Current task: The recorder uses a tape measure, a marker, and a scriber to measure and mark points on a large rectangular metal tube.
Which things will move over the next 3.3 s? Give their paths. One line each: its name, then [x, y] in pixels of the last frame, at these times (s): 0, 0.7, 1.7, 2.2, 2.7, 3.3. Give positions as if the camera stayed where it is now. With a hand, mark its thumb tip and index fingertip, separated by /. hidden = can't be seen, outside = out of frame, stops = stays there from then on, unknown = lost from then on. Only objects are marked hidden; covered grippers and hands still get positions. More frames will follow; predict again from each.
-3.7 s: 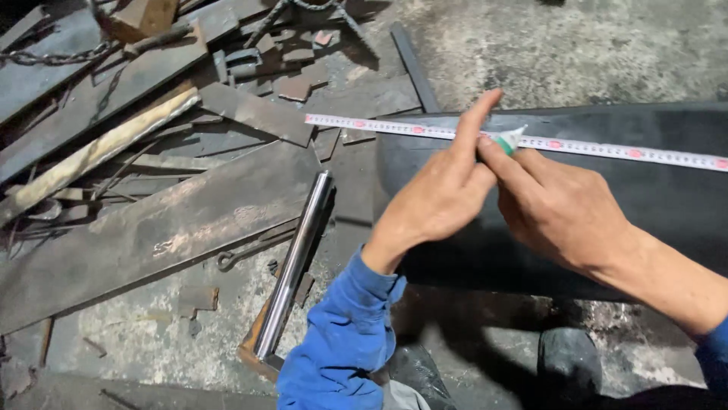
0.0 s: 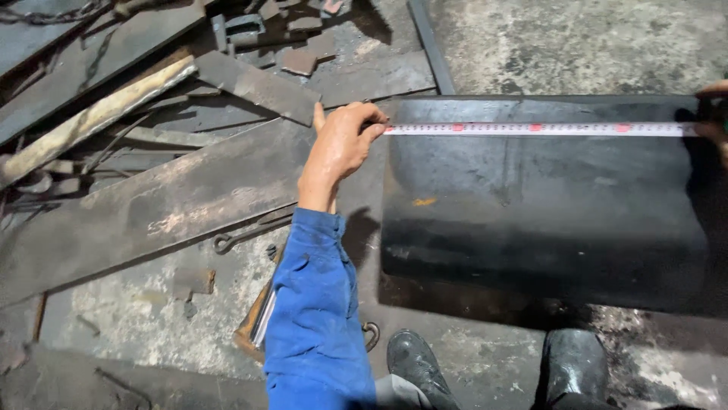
white measuring tape: [537, 129] [608, 132] [490, 128] stops
green marker pen: [723, 123] outside [542, 122] stops
right hand: [691, 122]/[700, 104] [721, 136]/[727, 86] [522, 128]/[529, 120] stops

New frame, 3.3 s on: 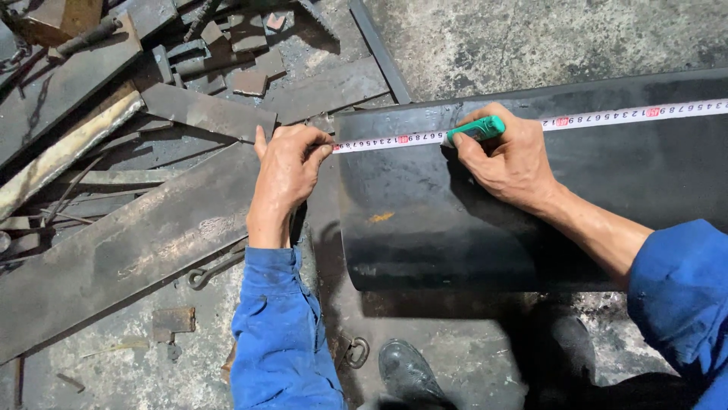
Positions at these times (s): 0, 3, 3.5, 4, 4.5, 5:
white measuring tape: [432, 138] [600, 124] [685, 119] [667, 120] [694, 117] [687, 118]
green marker pen: [475, 130] hidden outside outside outside outside
left hand: [329, 148]/[329, 144] [438, 145]/[431, 139] [430, 150]/[423, 142] stops

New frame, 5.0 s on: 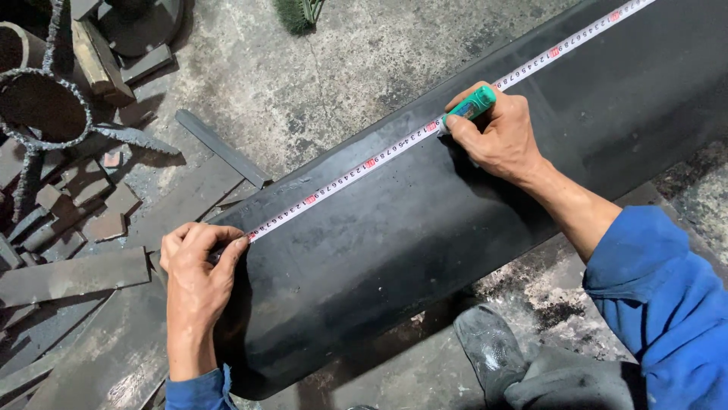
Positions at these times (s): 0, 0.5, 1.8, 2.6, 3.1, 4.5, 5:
white measuring tape: [430, 128] [430, 130] [429, 130] [466, 111] [451, 118] [535, 60] [530, 66]
green marker pen: [469, 108] [466, 109] [465, 111] [512, 107] [498, 112] outside outside
left hand: [245, 243]/[238, 238] [243, 243]/[237, 239] [244, 243]/[237, 238] [246, 243]/[237, 237] [248, 240]/[235, 228] [428, 129]/[415, 125] [427, 130]/[415, 124]
right hand: [451, 117]/[453, 110] [447, 119]/[451, 111] [446, 119]/[448, 113] [511, 116]/[496, 92] [502, 126]/[487, 95] outside outside

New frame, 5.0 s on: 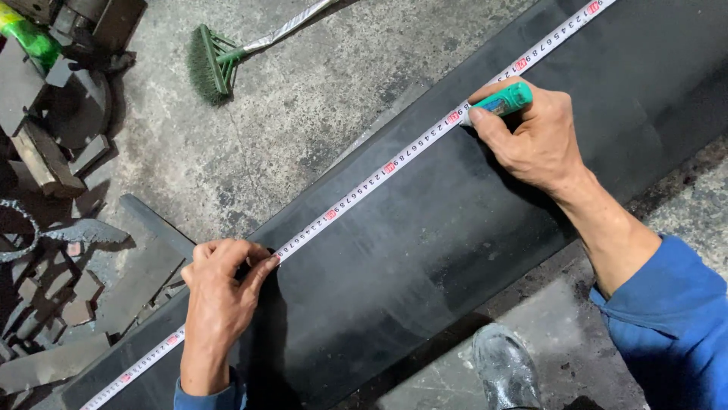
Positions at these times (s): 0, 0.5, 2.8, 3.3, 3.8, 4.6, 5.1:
white measuring tape: [390, 167] [389, 168] [413, 140] [234, 115] outside outside hidden
green marker pen: [498, 104] [499, 104] hidden outside hidden hidden outside
left hand: [276, 264]/[265, 257] [276, 263]/[265, 258] [251, 271]/[237, 272] [199, 278]/[195, 283] [88, 370]/[62, 374] outside [292, 390]/[248, 348]

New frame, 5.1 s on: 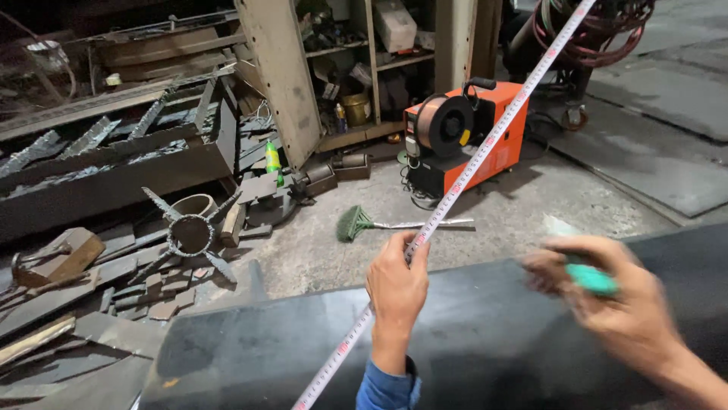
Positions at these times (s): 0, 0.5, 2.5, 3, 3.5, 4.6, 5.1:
white measuring tape: [457, 188] [626, 243] [684, 249] [669, 251] [657, 263] [664, 249] [666, 247]
green marker pen: [586, 274] [636, 222] hidden hidden hidden hidden hidden
left hand: [425, 244]/[415, 237] [625, 254]/[608, 241] [599, 259]/[595, 256] [583, 263]/[576, 259] [585, 270]/[576, 266] [584, 266]/[578, 264] [586, 266]/[581, 263]
right hand: [567, 282]/[567, 249] [639, 240]/[626, 222] unknown

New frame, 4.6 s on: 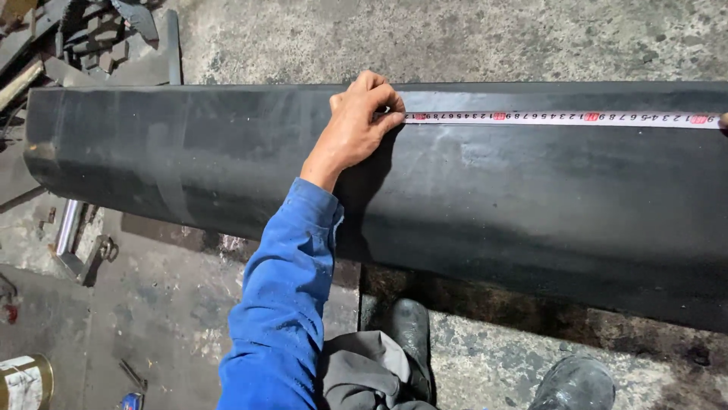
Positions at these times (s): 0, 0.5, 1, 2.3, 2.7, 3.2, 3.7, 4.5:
white measuring tape: [563, 117] [570, 115] [569, 122] [675, 132] [670, 137] stops
left hand: [402, 118]/[397, 111] [405, 118]/[399, 112] [401, 122]/[393, 113] [390, 129]/[387, 122] stops

